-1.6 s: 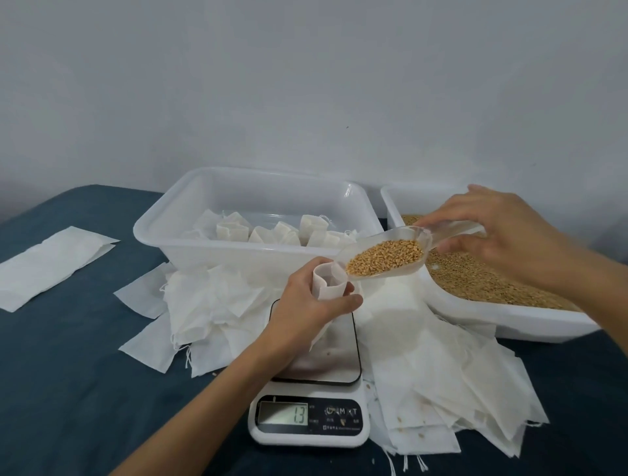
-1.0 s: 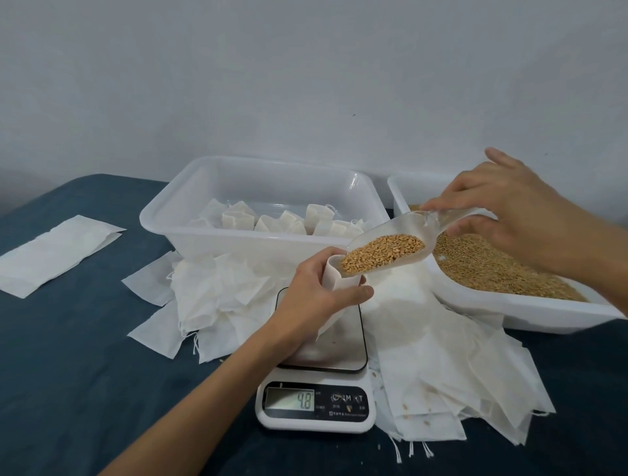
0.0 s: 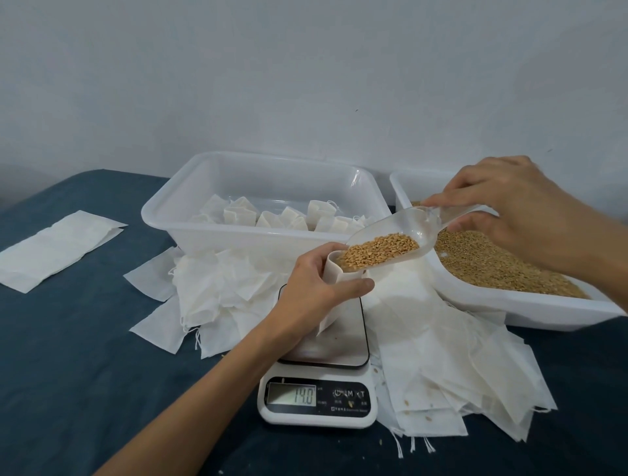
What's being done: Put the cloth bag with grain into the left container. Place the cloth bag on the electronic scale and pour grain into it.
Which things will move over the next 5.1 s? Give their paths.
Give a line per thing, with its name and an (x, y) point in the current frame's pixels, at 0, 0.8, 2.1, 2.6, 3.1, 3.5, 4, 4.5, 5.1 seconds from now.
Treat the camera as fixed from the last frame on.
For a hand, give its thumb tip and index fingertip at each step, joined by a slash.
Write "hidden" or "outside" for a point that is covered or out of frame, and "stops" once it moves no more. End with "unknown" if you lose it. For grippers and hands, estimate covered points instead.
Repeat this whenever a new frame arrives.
clear plastic scoop: (395, 241) (396, 238) (395, 237) (396, 237) (397, 240) (464, 215) (459, 255) (465, 260) (465, 260)
white cloth drawstring bag: (336, 285) (336, 285) (335, 285) (336, 285) (336, 285) (339, 287) (339, 250) (330, 220) (323, 224)
left hand: (373, 283)/(363, 260) (374, 282)/(363, 255) (373, 282)/(360, 256) (373, 281)/(362, 255) (372, 281)/(366, 255) (366, 276)/(362, 261) (344, 221)/(360, 226) (323, 213)/(318, 222) (419, 343)/(420, 307)
right hand: (451, 229)/(424, 209) (453, 227)/(424, 207) (452, 226)/(425, 205) (453, 227)/(424, 205) (448, 240)/(427, 219) (484, 246)/(488, 228) (476, 233)/(484, 224) (376, 245)/(370, 251) (444, 207)/(411, 217)

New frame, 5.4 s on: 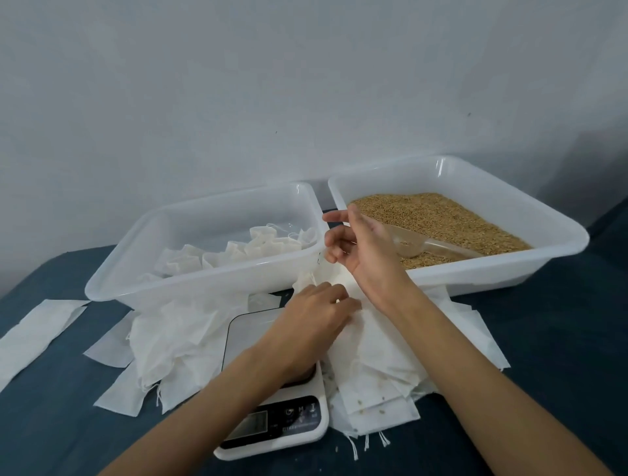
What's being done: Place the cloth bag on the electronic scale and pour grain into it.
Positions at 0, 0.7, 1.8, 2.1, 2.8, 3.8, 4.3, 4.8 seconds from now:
white cloth drawstring bag: (337, 290) (334, 284) (275, 276) (278, 275) (274, 261) (279, 264) (275, 268) (271, 305)
left hand: (349, 308)/(360, 296) (330, 295)/(333, 300) (277, 281)/(259, 293) (275, 278)/(278, 288) (263, 270)/(265, 269) (260, 274)/(257, 259) (257, 268)/(250, 251) (300, 302)/(294, 267)
right hand: (350, 206)/(324, 221) (343, 208)/(317, 225) (268, 274)/(282, 282) (281, 274)/(285, 269) (292, 254)/(286, 260) (290, 256)/(304, 279) (290, 253)/(318, 280) (250, 237)/(267, 295)

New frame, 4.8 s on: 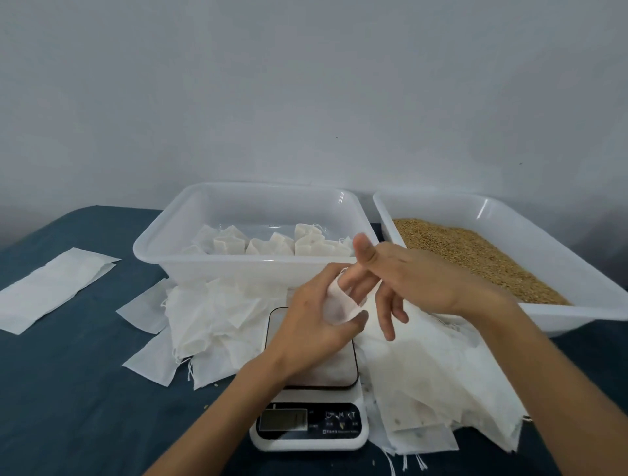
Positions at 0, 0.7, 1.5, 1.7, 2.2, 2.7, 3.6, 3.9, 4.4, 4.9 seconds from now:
clear plastic scoop: (449, 270) (443, 268) (456, 260) (462, 251) (427, 236) (382, 253) (368, 254) stops
white cloth drawstring bag: (339, 305) (326, 299) (323, 298) (322, 297) (323, 298) (322, 298) (322, 307) stops
left hand: (359, 308)/(359, 273) (355, 295)/(350, 281) (353, 294)/(348, 281) (352, 294)/(346, 280) (351, 294)/(344, 278) (350, 291)/(341, 280) (350, 297)/(347, 280) stops
right hand: (355, 236)/(337, 294) (466, 277)/(475, 279) (477, 261)/(482, 258) (485, 260)/(489, 254) (456, 250)/(448, 240) (425, 243)/(410, 231) (424, 236)/(405, 222) stops

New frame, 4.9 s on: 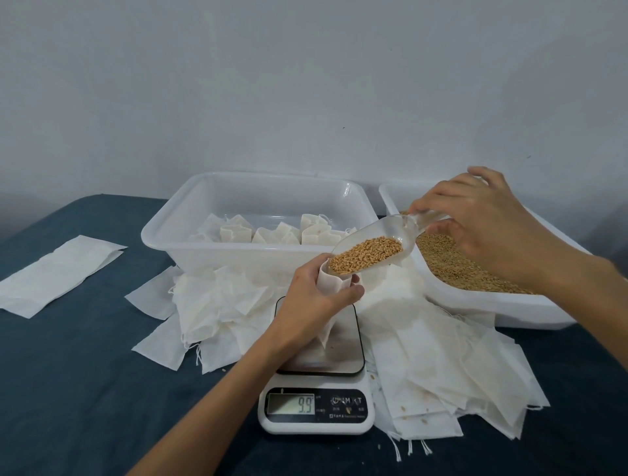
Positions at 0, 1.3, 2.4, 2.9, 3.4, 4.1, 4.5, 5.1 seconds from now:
clear plastic scoop: (377, 244) (377, 244) (377, 243) (377, 242) (377, 242) (377, 241) (376, 246) (419, 226)
left hand: (356, 288)/(355, 273) (362, 289)/(355, 273) (361, 288)/(355, 271) (362, 287)/(355, 271) (360, 288)/(355, 270) (360, 287)/(354, 271) (362, 286)/(355, 267) (344, 284)/(346, 263)
right hand: (434, 228)/(417, 214) (437, 226)/(416, 212) (435, 224)/(416, 212) (437, 223)/(416, 210) (435, 223)/(416, 210) (433, 223)/(417, 210) (431, 230)/(414, 218) (455, 242)/(447, 227)

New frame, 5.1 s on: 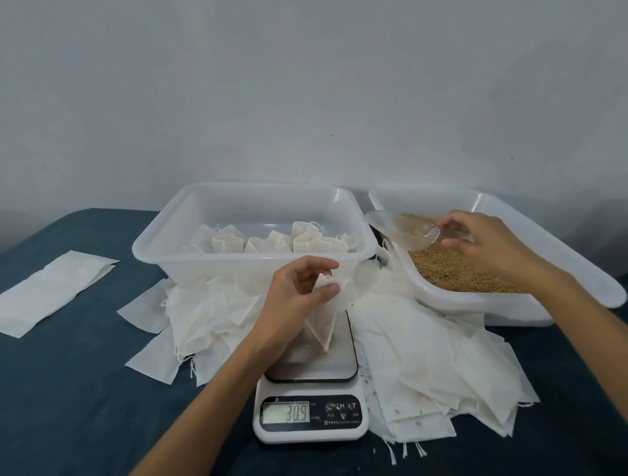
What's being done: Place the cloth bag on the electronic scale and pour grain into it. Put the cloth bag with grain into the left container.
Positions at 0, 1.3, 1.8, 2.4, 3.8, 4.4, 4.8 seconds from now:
clear plastic scoop: (407, 231) (446, 271) stops
white cloth drawstring bag: (325, 311) (253, 243) (269, 242) stops
white cloth drawstring bag: hidden hidden hidden (374, 296) (340, 278) (329, 277) (327, 277)
left hand: (335, 290)/(337, 270) (251, 226)/(255, 228) (333, 265)/(331, 267) (383, 327)/(394, 321) (327, 286)/(317, 287) (335, 293)/(323, 255) (311, 293)/(319, 271)
right hand: (443, 245)/(435, 230) (343, 282)/(341, 289) (384, 252)/(367, 260) (403, 238)/(380, 246) (360, 264)/(364, 261) (348, 273)/(341, 275) (339, 280)/(345, 293)

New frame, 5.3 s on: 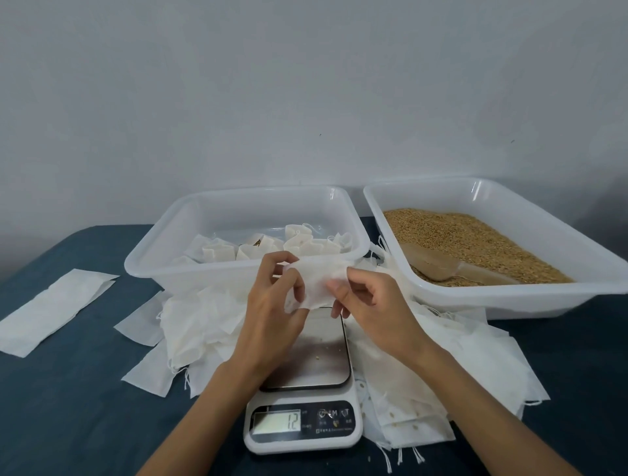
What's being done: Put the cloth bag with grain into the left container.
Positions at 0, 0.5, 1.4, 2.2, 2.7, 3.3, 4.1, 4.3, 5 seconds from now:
clear plastic scoop: (442, 265) (442, 265) (442, 265) (455, 240) (445, 245) (409, 225) (357, 259) (354, 261) (350, 259)
white cloth drawstring bag: (318, 281) (317, 270) (310, 307) stops
left hand: (297, 298)/(297, 297) (285, 295)/(292, 247) (329, 312)/(329, 286) (336, 303)/(333, 282) (333, 304)/(331, 282) (336, 302)/(332, 281) (338, 302)/(333, 283) (338, 306)/(335, 290) (337, 306)/(334, 288)
right hand: (329, 279)/(331, 297) (343, 264)/(353, 291) (435, 219)/(434, 214) (483, 239)/(483, 233) (468, 254)/(469, 241) (437, 239)/(431, 228) (397, 245)/(375, 229) (394, 247)/(373, 231) (391, 241)/(369, 228)

